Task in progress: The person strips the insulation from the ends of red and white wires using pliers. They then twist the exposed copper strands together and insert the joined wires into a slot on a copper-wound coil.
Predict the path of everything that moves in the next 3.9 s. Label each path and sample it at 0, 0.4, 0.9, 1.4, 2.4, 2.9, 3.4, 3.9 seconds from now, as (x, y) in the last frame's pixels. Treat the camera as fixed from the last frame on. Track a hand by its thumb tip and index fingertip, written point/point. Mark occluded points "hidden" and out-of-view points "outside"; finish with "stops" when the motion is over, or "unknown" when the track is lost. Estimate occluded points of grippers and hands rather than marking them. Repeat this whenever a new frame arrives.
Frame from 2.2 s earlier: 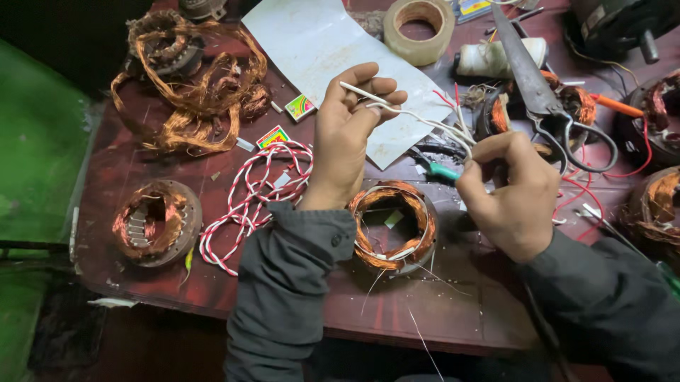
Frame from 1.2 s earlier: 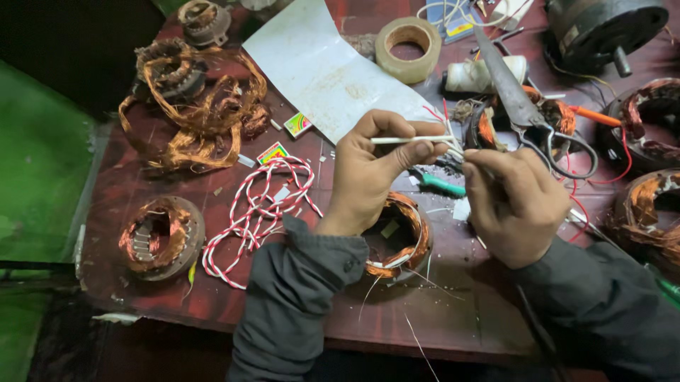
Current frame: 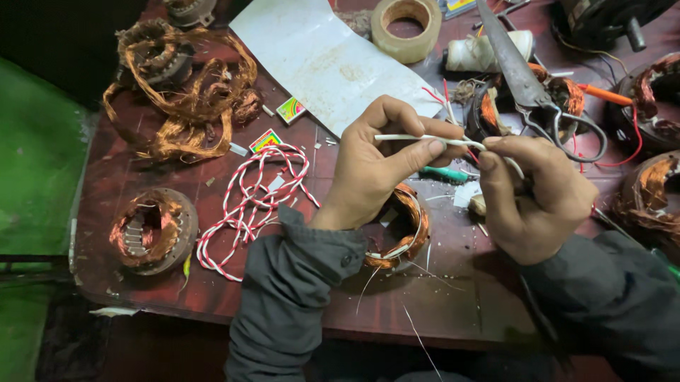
white insulated wire with sleeve: (441, 140) (432, 150) (426, 157) (423, 135) (437, 146) (421, 140) (408, 135) (417, 138)
left hand: (433, 145)/(418, 132) (438, 154)/(430, 141) (428, 161)/(439, 148) (417, 143)/(407, 116) (439, 165)/(448, 136) (438, 155)/(453, 128) (428, 146)/(424, 112) (433, 147)/(426, 113)
right hand: (486, 154)/(499, 148) (461, 162)/(472, 145) (454, 158)/(466, 152) (459, 154)/(468, 149) (461, 152)/(466, 148) (463, 156)/(469, 148) (459, 161)/(469, 154) (453, 162)/(464, 154)

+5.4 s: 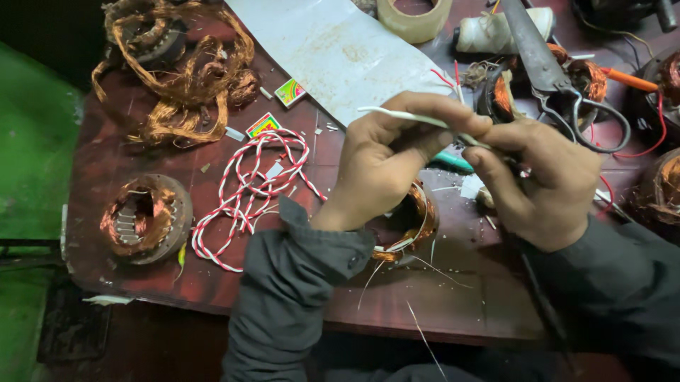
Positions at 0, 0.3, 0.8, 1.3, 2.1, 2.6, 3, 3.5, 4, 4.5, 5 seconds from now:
white insulated wire with sleeve: (430, 121) (425, 115) (261, 82) (314, 67) (394, 89) (412, 101) (407, 108) (416, 106) (430, 118) (433, 118) (435, 133)
green and black handled pliers: (444, 158) (444, 158) (432, 154) (439, 148) (466, 115) (473, 125) (468, 125) (481, 126) (474, 126) (472, 130) (473, 136)
left hand: (446, 137)/(453, 124) (446, 131)/(453, 113) (249, 67)/(231, 30) (316, 63)/(317, 50) (384, 97)/(389, 91) (398, 105)/(405, 104) (402, 108)/(405, 108) (404, 110)/(413, 111) (420, 122)/(423, 116) (423, 123)/(423, 109) (426, 132)/(425, 121)
right hand: (473, 151)/(489, 141) (472, 143)/(484, 135) (431, 174)/(442, 148) (444, 154)/(455, 135) (468, 141)/(459, 141) (485, 150)/(487, 134) (481, 144)/(480, 131) (491, 142)/(480, 125) (485, 150)/(480, 121) (485, 154)/(487, 131) (495, 147)/(496, 130)

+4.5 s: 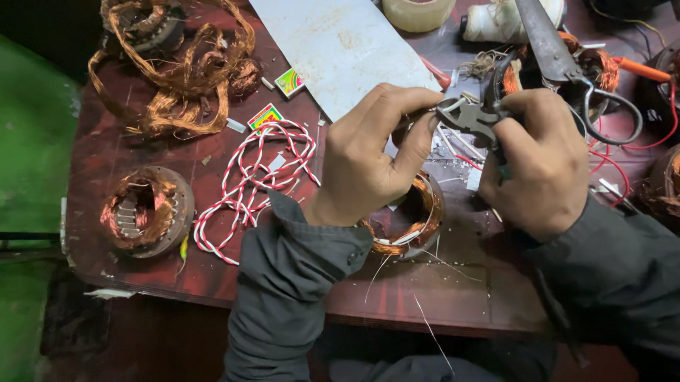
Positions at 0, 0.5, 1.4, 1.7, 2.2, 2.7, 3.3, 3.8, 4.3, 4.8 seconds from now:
white insulated wire with sleeve: (441, 109) (443, 125) (443, 138) (450, 120) (447, 107) (448, 114) (448, 103) (444, 109) (437, 121) (436, 103)
green and black handled pliers: (481, 122) (482, 129) (478, 138) (485, 127) (478, 123) (483, 123) (477, 122) (474, 127) (476, 141) (471, 125)
left hand: (430, 115)/(431, 101) (433, 125)/(433, 113) (425, 134)/(434, 120) (444, 129)/(441, 110) (438, 118)/(434, 104) (444, 126)/(434, 115) (450, 137)/(428, 114) (438, 121)/(432, 110) (435, 126)/(430, 120) (436, 110)/(425, 94)
right hand: (493, 147)/(496, 124) (505, 140)/(506, 123) (502, 136)/(487, 110) (504, 145)/(508, 125) (489, 157)/(482, 126) (496, 153)/(496, 130) (492, 157)/(485, 135) (493, 161)/(479, 142) (498, 189)/(446, 155) (491, 172)/(461, 152)

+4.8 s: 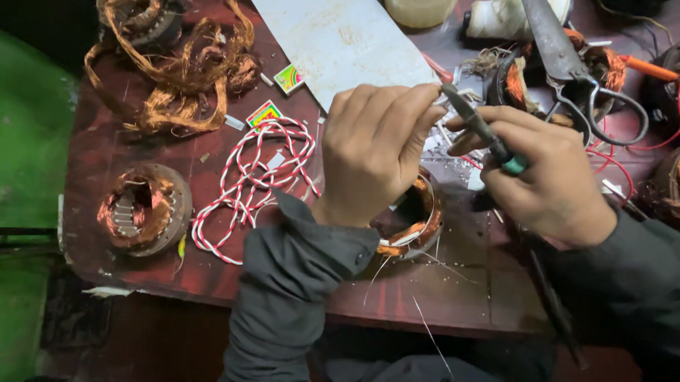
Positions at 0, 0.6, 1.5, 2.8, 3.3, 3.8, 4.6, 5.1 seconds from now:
white insulated wire with sleeve: (440, 100) (459, 134) (448, 109) (446, 122) (429, 125) (431, 118) (454, 134) (454, 141)
green and black handled pliers: (475, 122) (493, 138) (484, 128) (480, 131) (475, 130) (468, 142) (485, 142) (486, 148)
left hand: (440, 107)/(429, 90) (454, 132)/(443, 121) (436, 123)/(430, 111) (432, 127)/(431, 118) (461, 143)/(433, 118) (458, 142)/(414, 147) (446, 133)/(445, 113) (437, 139)/(437, 121)
right hand: (495, 170)/(464, 149) (498, 152)/(500, 132) (498, 163)/(499, 139) (500, 149)/(502, 131) (495, 164)/(490, 139) (482, 193)/(446, 168) (496, 162)/(481, 124) (502, 160)/(497, 138)

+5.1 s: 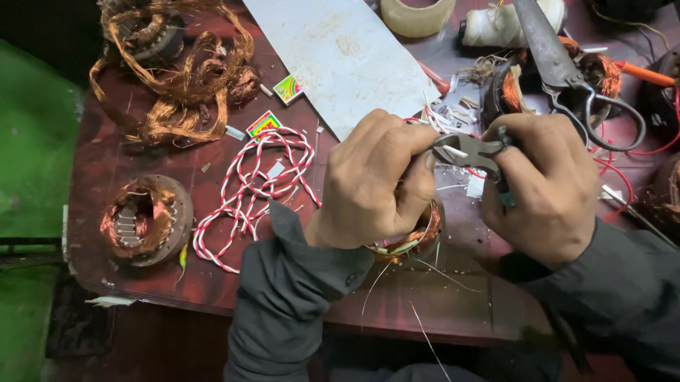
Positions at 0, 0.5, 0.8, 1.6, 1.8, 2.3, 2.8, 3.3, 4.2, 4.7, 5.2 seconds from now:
white insulated wire with sleeve: (446, 150) (430, 126) (432, 137) (413, 125) (415, 122) (419, 125) (377, 130) (311, 358) (389, 306) (388, 296) (408, 356)
green and black handled pliers: (480, 155) (476, 157) (473, 165) (459, 136) (454, 133) (448, 144) (452, 144) (446, 150) stops
left hand: (430, 148)/(429, 130) (439, 143)/(425, 141) (437, 145)/(422, 144) (410, 126)/(399, 120) (413, 124)/(402, 117) (421, 130)/(411, 118) (384, 127)/(372, 125) (309, 343)/(297, 354) (383, 312)/(382, 295) (379, 301)/(382, 287) (409, 354)/(411, 340)
right hand: (496, 166)/(491, 145) (498, 201)/(461, 184) (499, 222)/(454, 207) (451, 179)/(460, 159) (454, 177)/(466, 156) (450, 185)/(466, 153) (449, 190)/(464, 153) (444, 189)/(461, 158) (482, 354)/(484, 330) (448, 328)/(448, 313) (445, 297)/(447, 284)

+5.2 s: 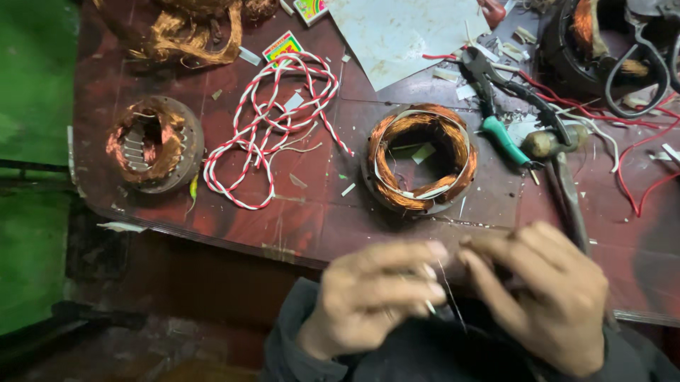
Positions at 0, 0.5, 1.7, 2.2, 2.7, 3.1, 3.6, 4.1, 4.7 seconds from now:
white insulated wire with sleeve: (429, 305) (437, 352) (399, 236) (328, 263) (390, 232) (275, 239) (492, 313) (490, 127) (509, 153)
left hand: (430, 303)/(435, 289) (428, 356)/(432, 339) (393, 241)/(393, 230) (339, 230)/(341, 224) (392, 228)/(398, 227) (205, 265)/(223, 264) (460, 318)/(477, 295) (474, 134)/(491, 116) (489, 153)/(502, 148)
right hand: (471, 250)/(477, 236) (533, 375)/(506, 348) (516, 188)/(509, 181) (518, 286)/(472, 247) (482, 226)/(453, 188) (510, 228)/(451, 204) (526, 189)/(508, 183) (548, 144)/(543, 129) (533, 124)/(536, 115)

